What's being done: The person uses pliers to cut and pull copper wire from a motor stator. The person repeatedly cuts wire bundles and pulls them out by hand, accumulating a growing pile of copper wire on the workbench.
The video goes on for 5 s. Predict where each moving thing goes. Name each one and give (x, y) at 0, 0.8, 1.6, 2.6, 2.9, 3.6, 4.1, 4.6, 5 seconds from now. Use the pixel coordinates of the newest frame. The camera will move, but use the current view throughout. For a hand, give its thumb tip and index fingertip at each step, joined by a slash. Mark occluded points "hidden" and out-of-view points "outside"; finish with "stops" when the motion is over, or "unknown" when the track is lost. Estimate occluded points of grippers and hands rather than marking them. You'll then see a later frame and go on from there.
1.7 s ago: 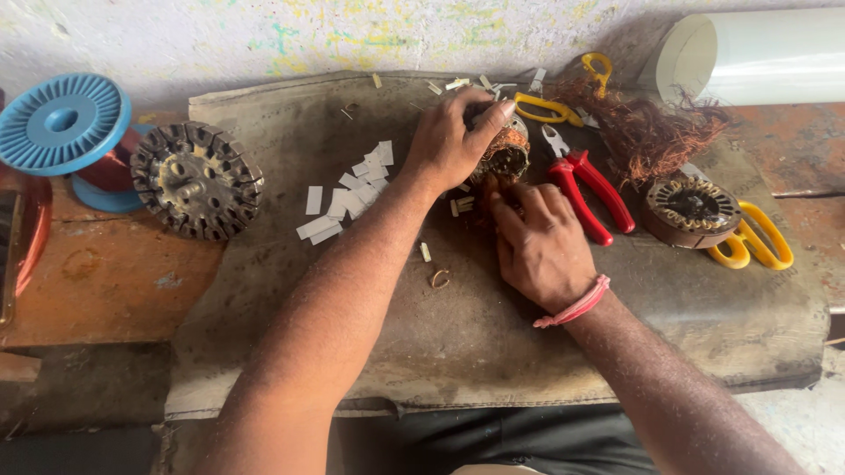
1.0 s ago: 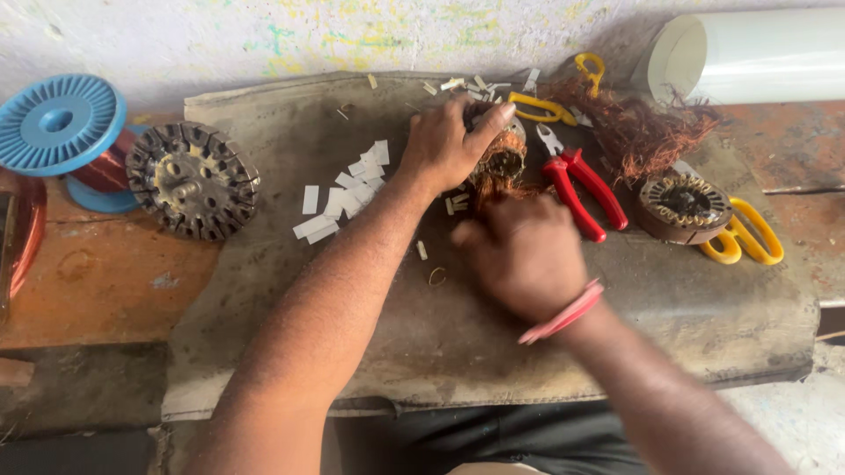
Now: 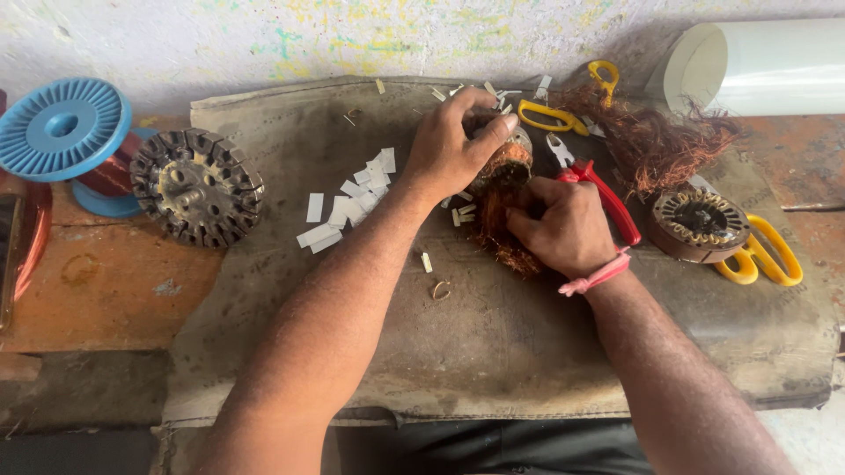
left hand: (513, 123)/(494, 104) (516, 135)/(505, 96) (522, 117)/(507, 95) (508, 104)/(493, 106) (516, 111)/(505, 107) (528, 117)/(511, 102) (523, 112)/(509, 100) (523, 111)/(508, 100) (517, 109)/(508, 114)
right hand: (513, 214)/(525, 212) (507, 222)/(535, 196) (513, 216)/(539, 211) (499, 202)/(511, 204) (585, 166)/(581, 160) (525, 189)/(525, 177) (548, 193)/(560, 186) (552, 192)/(562, 201) (550, 172)/(566, 170)

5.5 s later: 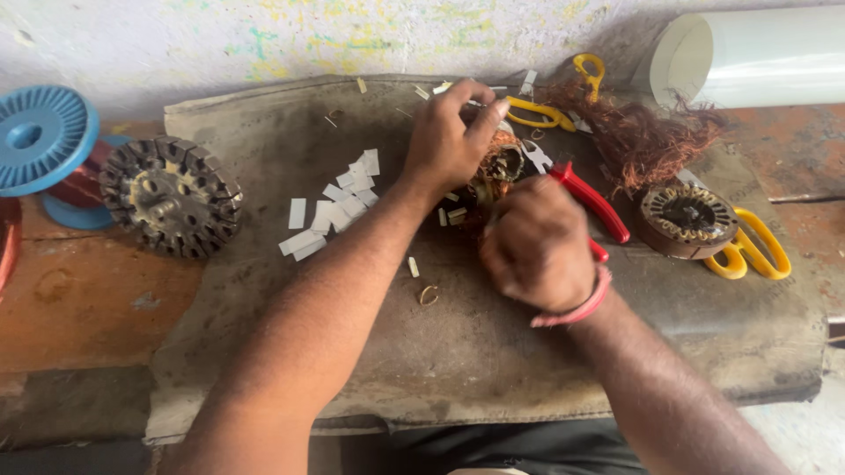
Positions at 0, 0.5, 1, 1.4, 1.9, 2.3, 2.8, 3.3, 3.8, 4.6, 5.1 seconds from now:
motor stator with copper windings: (498, 153) (495, 143) (497, 141) (497, 140) (495, 141) (492, 140) (491, 142) (494, 147) (499, 143) (477, 130) (480, 136)
left hand: (504, 104)/(496, 104) (494, 96)/(487, 109) (499, 97)/(491, 108) (495, 93)/(486, 101) (499, 97)/(496, 105) (492, 96)/(495, 104) (502, 104)/(501, 108) (506, 118)/(499, 114) (512, 112)/(493, 94) (486, 101)/(470, 84) (488, 100)/(477, 86)
right hand: (493, 226)/(508, 241) (592, 167)/(593, 187) (512, 157)/(537, 163) (514, 169)/(534, 174) (501, 151)/(531, 155) (541, 150)/(544, 159) (538, 168)/(541, 142) (521, 167)/(545, 167) (532, 196)/(518, 183) (629, 147)/(637, 97) (495, 190)/(503, 197)

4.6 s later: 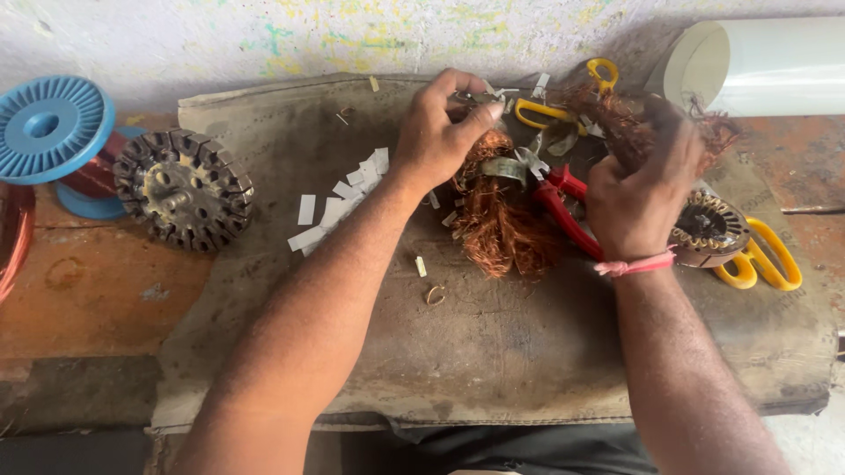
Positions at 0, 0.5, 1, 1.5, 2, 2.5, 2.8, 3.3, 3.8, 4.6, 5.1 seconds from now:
motor stator with copper windings: (486, 140) (489, 146) (494, 144) (496, 142) (489, 145) (486, 151) (486, 151) (485, 148) (487, 147) (492, 158) (501, 153)
frayed copper wire bundle: (502, 230) (502, 230) (502, 230) (484, 226) (506, 192) (531, 164) (531, 168) (545, 144) (549, 140) (524, 143) (523, 141)
left hand: (495, 112)/(480, 95) (498, 111)/(487, 97) (516, 111)/(498, 87) (498, 103)/(483, 97) (499, 104)/(488, 122) (502, 103)/(493, 121) (499, 99)/(489, 122) (502, 102)/(488, 121) (504, 101)/(490, 118) (479, 105)/(488, 125) (498, 223)/(499, 117)
right hand: (634, 161)/(643, 113) (503, 199)/(510, 205) (488, 232)/(502, 243) (456, 256)/(507, 187) (506, 188)/(513, 168) (530, 174)/(516, 149) (537, 182)/(554, 155) (497, 194)/(488, 168) (492, 194)/(504, 192) (518, 192)/(537, 101) (516, 180)/(543, 118)

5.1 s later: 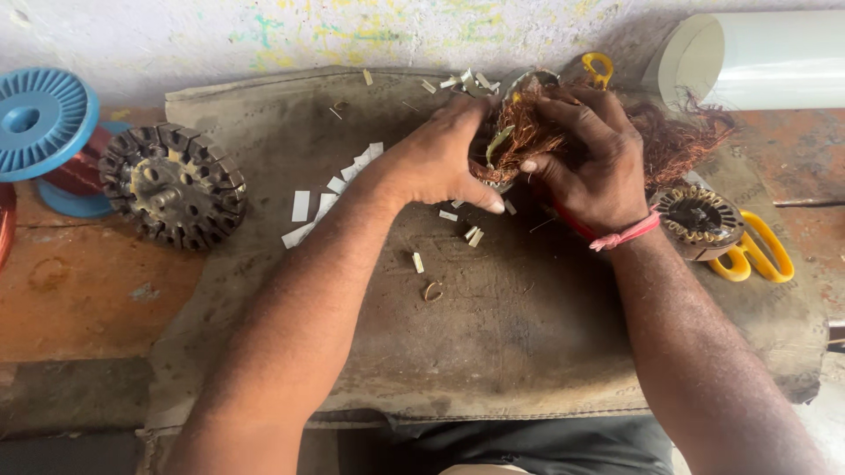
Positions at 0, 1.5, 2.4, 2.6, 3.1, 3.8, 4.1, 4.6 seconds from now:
motor stator with copper windings: (502, 140) (476, 113) (476, 112) (477, 113) (478, 117) (492, 116) stops
red-handled pliers: (568, 211) (568, 211) (568, 211) (568, 211) (569, 181) (789, 153) (616, 201) (597, 171)
frayed copper wire bundle: (526, 127) (521, 78) (526, 77) (526, 78) (527, 87) stops
left hand: (498, 212)/(499, 103) (495, 116)/(470, 88) (493, 112)/(474, 89) (493, 115)/(468, 92) (496, 125)/(473, 96) (501, 125)/(470, 110) (511, 121)/(461, 89) (512, 122)/(451, 75)
right hand: (518, 167)/(545, 103) (511, 179)/(517, 148) (493, 173)/(508, 160) (545, 156)/(570, 154) (559, 200)/(587, 198) (799, 228)/(791, 164) (631, 245)/(620, 224) (635, 208)/(619, 164)

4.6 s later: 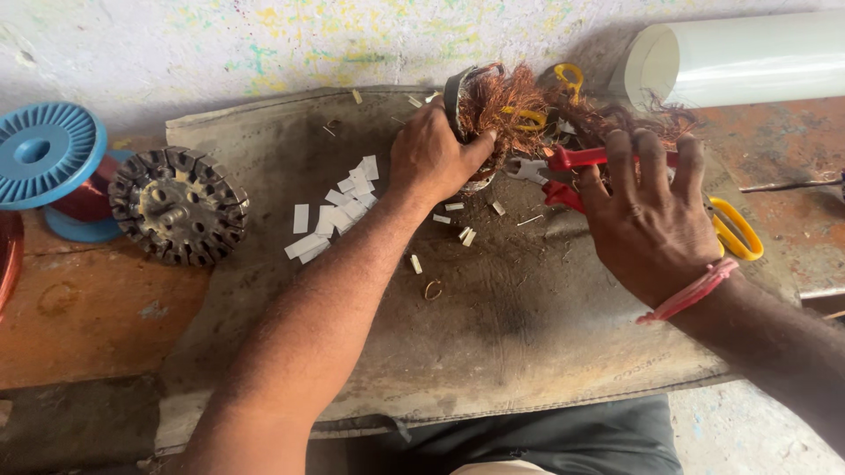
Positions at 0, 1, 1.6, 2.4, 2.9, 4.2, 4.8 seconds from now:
red-handled pliers: (573, 173) (560, 159) (548, 157) (557, 184) (557, 192) (600, 203) (600, 203)
left hand: (492, 134)/(432, 95) (482, 134)/(456, 124) (481, 130)/(463, 120) (484, 128)/(466, 115) (476, 131)/(461, 127) (478, 135)/(460, 117) (481, 136)/(457, 108)
right hand: (610, 204)/(592, 165) (610, 183)/(601, 164) (590, 178)/(587, 150) (563, 215)/(564, 190) (541, 208)/(561, 187) (494, 162)/(501, 143) (500, 165)/(512, 148)

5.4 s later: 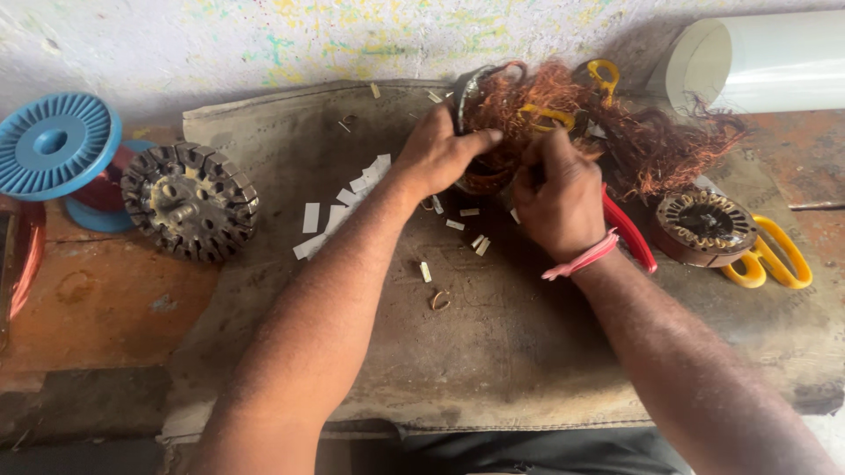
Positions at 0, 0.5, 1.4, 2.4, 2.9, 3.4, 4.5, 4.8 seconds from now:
red-handled pliers: (617, 218) (617, 218) (617, 218) (617, 218) (617, 218) (617, 218) (617, 243) (596, 210)
left hand: (500, 134)/(489, 116) (494, 139)/(482, 126) (498, 138)/(483, 120) (499, 163)/(490, 132) (491, 169)/(488, 154) (503, 152)/(492, 136) (507, 154)/(493, 136) (510, 153)/(485, 140)
right hand: (531, 167)/(538, 157) (511, 179)/(529, 164) (562, 167)/(564, 160) (519, 175)/(520, 169) (518, 176)/(522, 170) (518, 178)/(524, 169) (620, 293)/(603, 255) (628, 236)/(627, 222)

